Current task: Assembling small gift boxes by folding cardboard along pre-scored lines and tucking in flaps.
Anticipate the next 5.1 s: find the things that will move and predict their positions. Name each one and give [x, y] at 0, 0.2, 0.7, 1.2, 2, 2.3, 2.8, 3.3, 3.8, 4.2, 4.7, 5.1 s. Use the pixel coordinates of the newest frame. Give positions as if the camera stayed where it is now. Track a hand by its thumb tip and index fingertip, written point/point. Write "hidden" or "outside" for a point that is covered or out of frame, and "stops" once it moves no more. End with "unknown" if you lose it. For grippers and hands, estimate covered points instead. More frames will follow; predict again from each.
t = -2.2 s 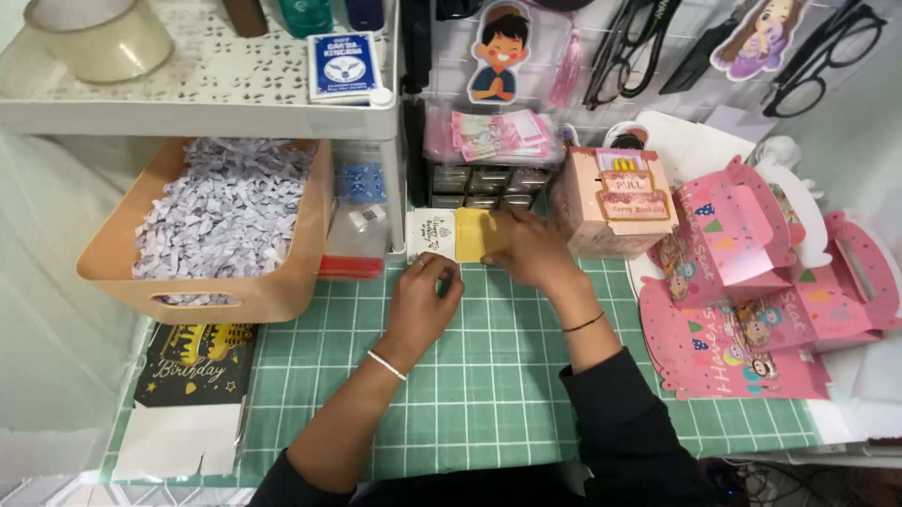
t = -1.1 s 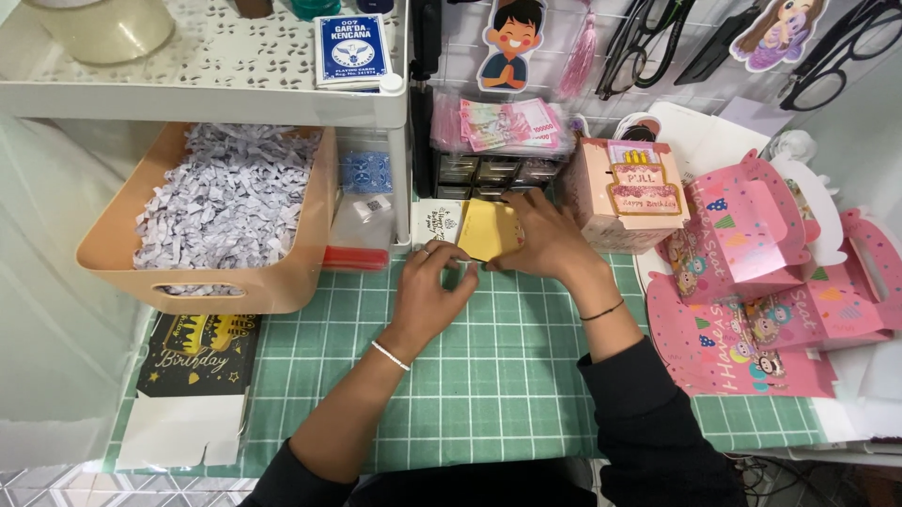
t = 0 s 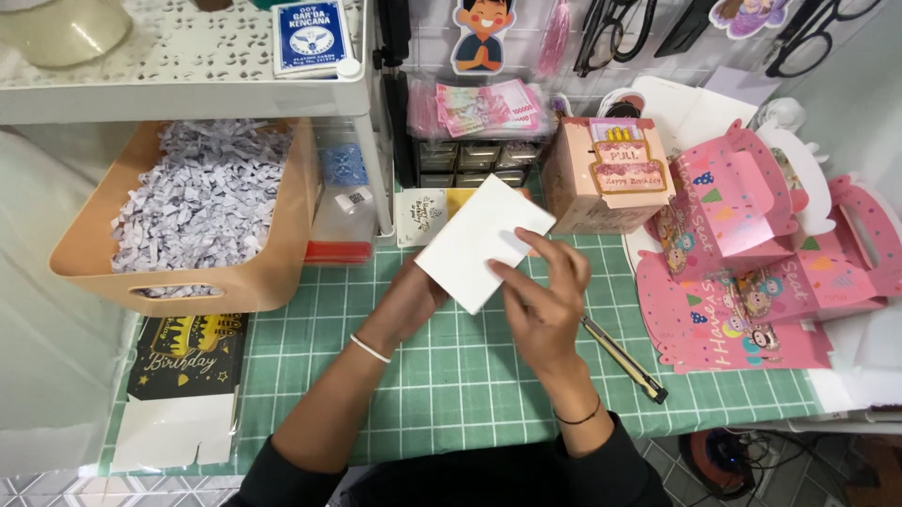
yellow birthday card with cake picture: [483, 244] [473, 250] [489, 301] [498, 263] [487, 299] [489, 304] [492, 323] [487, 306] [490, 308] [479, 320] [474, 336] [473, 346]
left hand: [443, 241]/[461, 245] [401, 212]/[460, 224] [468, 286]/[482, 273] [465, 268]/[468, 233] [471, 301]/[472, 283] [474, 314]/[476, 292] [463, 321]/[479, 311] [464, 314]/[471, 301] [470, 312]/[478, 296] [459, 322]/[467, 302] [448, 325]/[461, 313] [438, 324]/[460, 314]
right hand: [505, 270]/[492, 270] [495, 281]/[481, 277] [502, 338]/[538, 238] [527, 283]/[552, 266] [502, 307]/[501, 283] [497, 316]/[497, 297] [502, 320]/[502, 308] [500, 314]/[497, 297] [501, 312]/[495, 290] [488, 327]/[481, 303] [491, 328]/[483, 309] [497, 329]/[483, 314]

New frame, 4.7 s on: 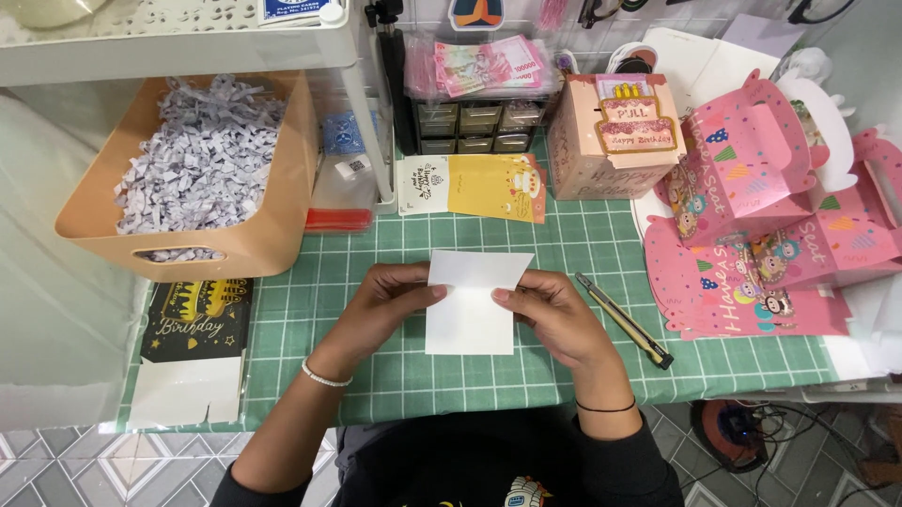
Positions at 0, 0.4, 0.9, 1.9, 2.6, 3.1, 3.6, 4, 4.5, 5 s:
yellow birthday card with cake picture: [472, 300] [471, 310] [474, 308] [493, 293] [490, 299] [489, 313] [494, 317] [486, 322] [476, 325] [467, 322]
left hand: [445, 289]/[459, 278] [436, 288]/[458, 278] [456, 294]/[467, 275] [465, 295]/[482, 279] [465, 332]/[481, 317] [467, 345]/[468, 329] [467, 346]/[474, 341] [466, 344]/[482, 340] [448, 342]/[446, 341] [441, 341]/[456, 339]
right hand: [490, 293]/[481, 273] [495, 294]/[481, 279] [522, 278]/[491, 260] [491, 293]/[487, 262] [503, 327]/[494, 315] [508, 340]/[505, 331] [498, 357]/[497, 334] [491, 350]/[496, 325] [496, 352]/[501, 322] [490, 340]/[478, 332]

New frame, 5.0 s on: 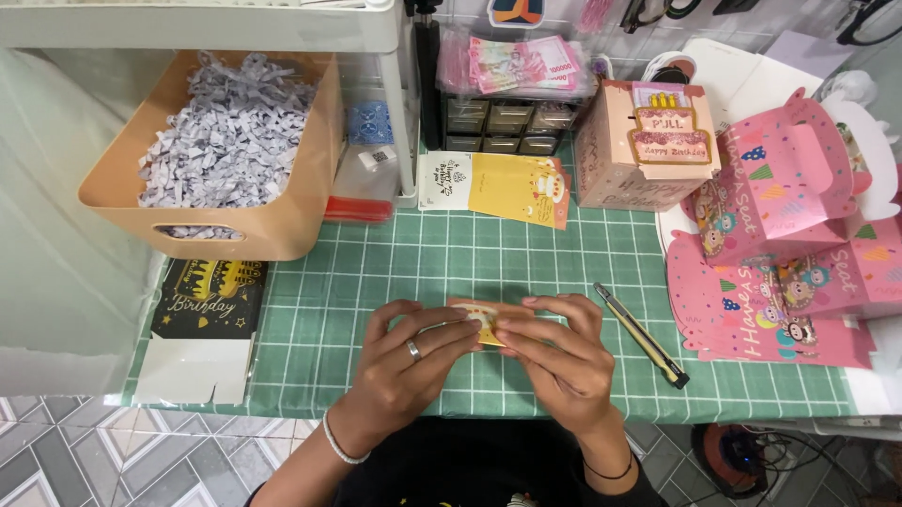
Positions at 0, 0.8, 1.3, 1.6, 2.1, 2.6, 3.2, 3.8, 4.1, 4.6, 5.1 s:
yellow birthday card with cake picture: [489, 324] [480, 314] [500, 311] [509, 321] [518, 308] [501, 324] [677, 182] [680, 100] [668, 103] stops
left hand: [461, 341]/[477, 340] [472, 326]/[470, 311] [515, 370]/[470, 262] [487, 386]/[498, 276] [494, 356]/[506, 259] [482, 312]/[502, 288] [483, 342]/[487, 317] [478, 344]/[483, 326] stops
right hand: [511, 344]/[499, 335] [494, 333]/[492, 326] [472, 374]/[499, 299] [501, 379]/[529, 254] [506, 364]/[544, 258] [534, 313]/[532, 275] [737, 168]/[744, 152] [726, 85]/[730, 79] [713, 98]/[717, 90] [758, 85]/[758, 80] outside

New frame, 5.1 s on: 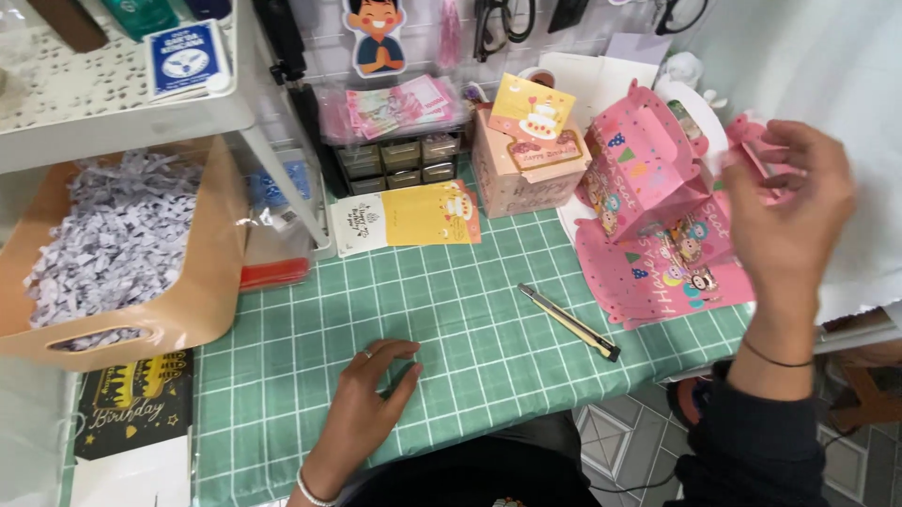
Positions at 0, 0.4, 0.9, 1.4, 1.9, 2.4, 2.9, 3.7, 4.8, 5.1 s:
pink gable gift box with handle: [645, 163] [645, 163] [658, 151] [654, 125] [538, 219] [386, 341] [375, 334] [378, 333] [397, 317] [397, 316]
left hand: [416, 369]/[419, 351] [439, 383]/[435, 348] [570, 314]/[579, 282] [529, 335]/[534, 315] [504, 364]/[501, 335] [446, 408]/[323, 313] [429, 390]/[360, 309] [355, 306]/[348, 269] [360, 324]/[365, 317] [354, 323]/[368, 310]
right hand: [732, 155]/[771, 127] [745, 183]/[752, 154] [658, 140]/[705, 103] [697, 103]/[698, 109] unknown

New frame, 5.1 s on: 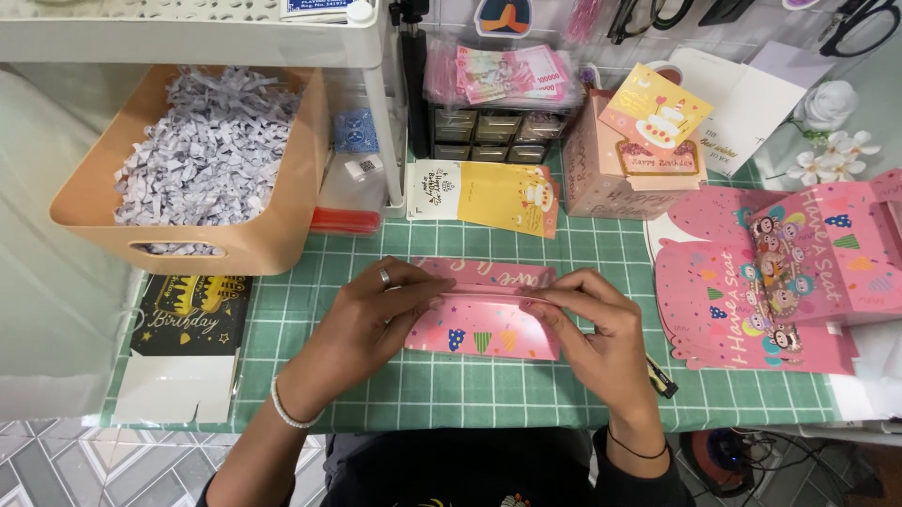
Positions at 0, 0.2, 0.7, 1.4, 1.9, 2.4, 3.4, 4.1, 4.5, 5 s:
pink gable gift box with handle: [481, 307] [482, 306] [483, 306] [491, 308] [488, 317] [485, 317] [575, 322] [583, 344] [567, 343] [535, 339]
left hand: [431, 301]/[449, 290] [432, 298]/[449, 282] [432, 299]/[450, 286] [461, 312]/[459, 298] [456, 310]/[458, 301] [458, 320]/[471, 292] [552, 313]/[560, 296] [557, 346]/[565, 322] [543, 345]/[547, 326] [512, 339]/[517, 321]
right hand: [534, 304]/[526, 300] [528, 304]/[528, 293] [540, 304]/[538, 294] [532, 306]/[532, 293] [501, 324]/[511, 275] [490, 335]/[509, 265] [592, 340]/[617, 298] [602, 357]/[623, 342] [584, 365]/[601, 334] [555, 359]/[569, 336]

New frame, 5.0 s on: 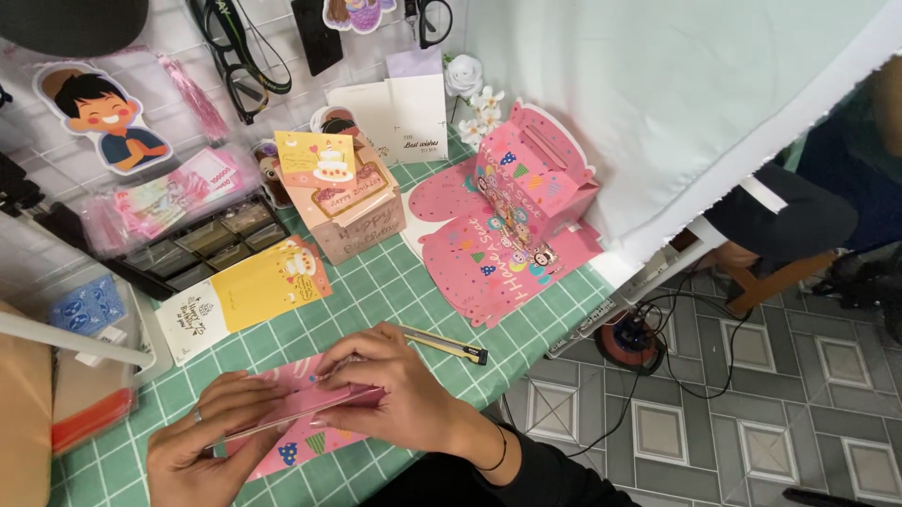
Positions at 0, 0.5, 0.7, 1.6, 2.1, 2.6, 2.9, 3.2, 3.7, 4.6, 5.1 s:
pink gable gift box with handle: [299, 417] [290, 436] [294, 438] [298, 428] stops
left hand: [290, 427]/[280, 410] [283, 445]/[267, 431] [285, 443]/[275, 426] [289, 432]/[277, 416] [289, 427]/[279, 409] [288, 425]/[282, 409] stops
right hand: [315, 426]/[322, 395] [308, 440]/[305, 405] [311, 439]/[308, 408] [310, 420]/[306, 388] [314, 412]/[318, 397] [314, 413]/[311, 391] [312, 408]/[315, 397] [312, 408]/[312, 396] [310, 408]/[314, 397] [303, 409]/[309, 400] [301, 409]/[308, 400]

